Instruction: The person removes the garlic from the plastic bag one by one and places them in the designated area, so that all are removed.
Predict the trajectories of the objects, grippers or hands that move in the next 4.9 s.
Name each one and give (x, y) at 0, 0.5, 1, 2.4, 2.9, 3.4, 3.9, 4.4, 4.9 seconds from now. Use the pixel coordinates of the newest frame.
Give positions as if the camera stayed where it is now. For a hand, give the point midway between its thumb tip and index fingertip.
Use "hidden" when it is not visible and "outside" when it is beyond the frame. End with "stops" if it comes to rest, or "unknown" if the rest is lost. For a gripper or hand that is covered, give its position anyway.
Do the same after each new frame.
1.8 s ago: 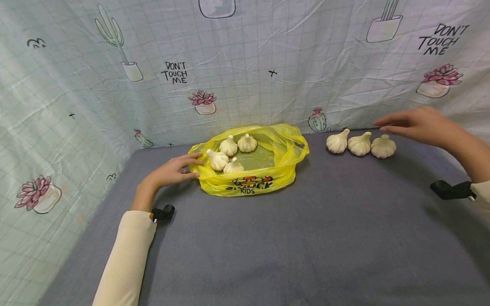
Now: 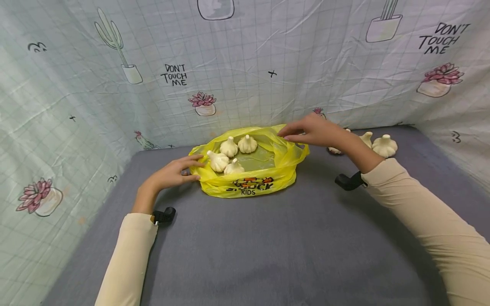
white garlic bulb: (247, 145) (247, 145) (247, 145) (248, 150) (254, 152) (269, 152) (282, 148) (293, 147) (304, 148)
right hand: (281, 139) (263, 140) (249, 138) (242, 143) (249, 147) (264, 146) (280, 141) (293, 138) (306, 138)

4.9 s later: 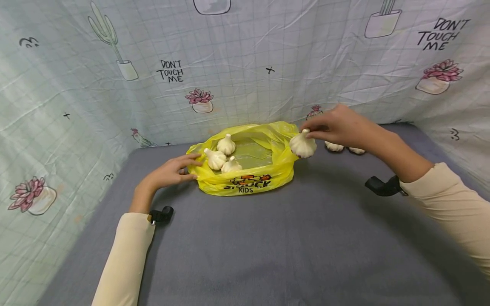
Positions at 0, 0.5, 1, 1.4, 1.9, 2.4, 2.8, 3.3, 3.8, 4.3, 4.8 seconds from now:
white garlic bulb: (302, 145) (317, 142) (327, 145) (331, 148) (336, 152) (338, 153) (339, 154) (340, 157) stops
right hand: (304, 136) (320, 134) (331, 137) (335, 140) (340, 143) (341, 145) (343, 146) (342, 147) (339, 144) (317, 149) (284, 159)

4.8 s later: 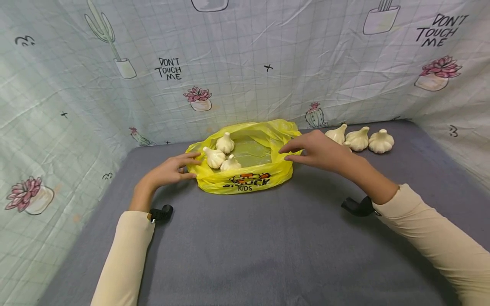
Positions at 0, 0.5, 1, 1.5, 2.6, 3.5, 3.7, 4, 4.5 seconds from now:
white garlic bulb: (230, 165) (230, 165) (230, 165) (230, 165) (236, 164) (286, 161) (307, 159) (335, 157) (350, 158)
right hand: (283, 157) (255, 159) (238, 158) (231, 156) (231, 158) (286, 159) (308, 156) (338, 153) (351, 153)

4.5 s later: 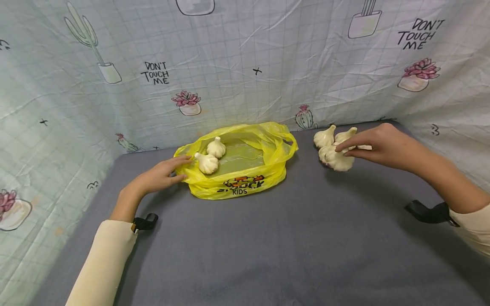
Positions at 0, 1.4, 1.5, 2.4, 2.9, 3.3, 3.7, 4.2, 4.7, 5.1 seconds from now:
white garlic bulb: (339, 159) (365, 158) (365, 157) (363, 159) (361, 157) stops
right hand: (340, 154) (368, 150) (368, 149) (365, 150) (363, 149) (361, 148) (358, 147) (357, 148) (351, 147) (342, 140)

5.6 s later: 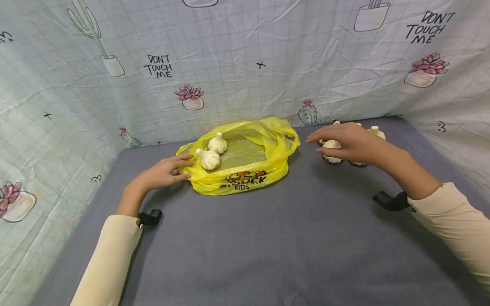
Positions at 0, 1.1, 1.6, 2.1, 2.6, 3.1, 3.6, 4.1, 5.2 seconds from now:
white garlic bulb: (217, 144) (217, 144) (216, 145) (218, 142) (229, 140) (237, 143) (246, 143) (264, 145) (299, 149)
right hand: (313, 148) (228, 136) (214, 138) (215, 133) (226, 131) (227, 131) (238, 137) (263, 137) (302, 141)

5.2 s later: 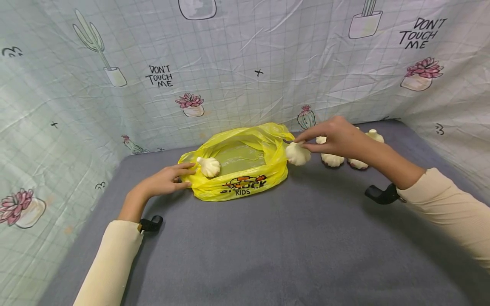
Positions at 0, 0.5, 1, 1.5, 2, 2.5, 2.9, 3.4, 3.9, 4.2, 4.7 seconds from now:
white garlic bulb: (297, 153) (310, 152) (324, 152) (334, 151) (345, 149) (359, 145) (367, 149) (377, 158) (389, 163) (396, 161) (395, 155)
right hand: (299, 146) (314, 144) (329, 143) (339, 141) (350, 138) (368, 134) (374, 136) (382, 143) (394, 147) (403, 146) (402, 143)

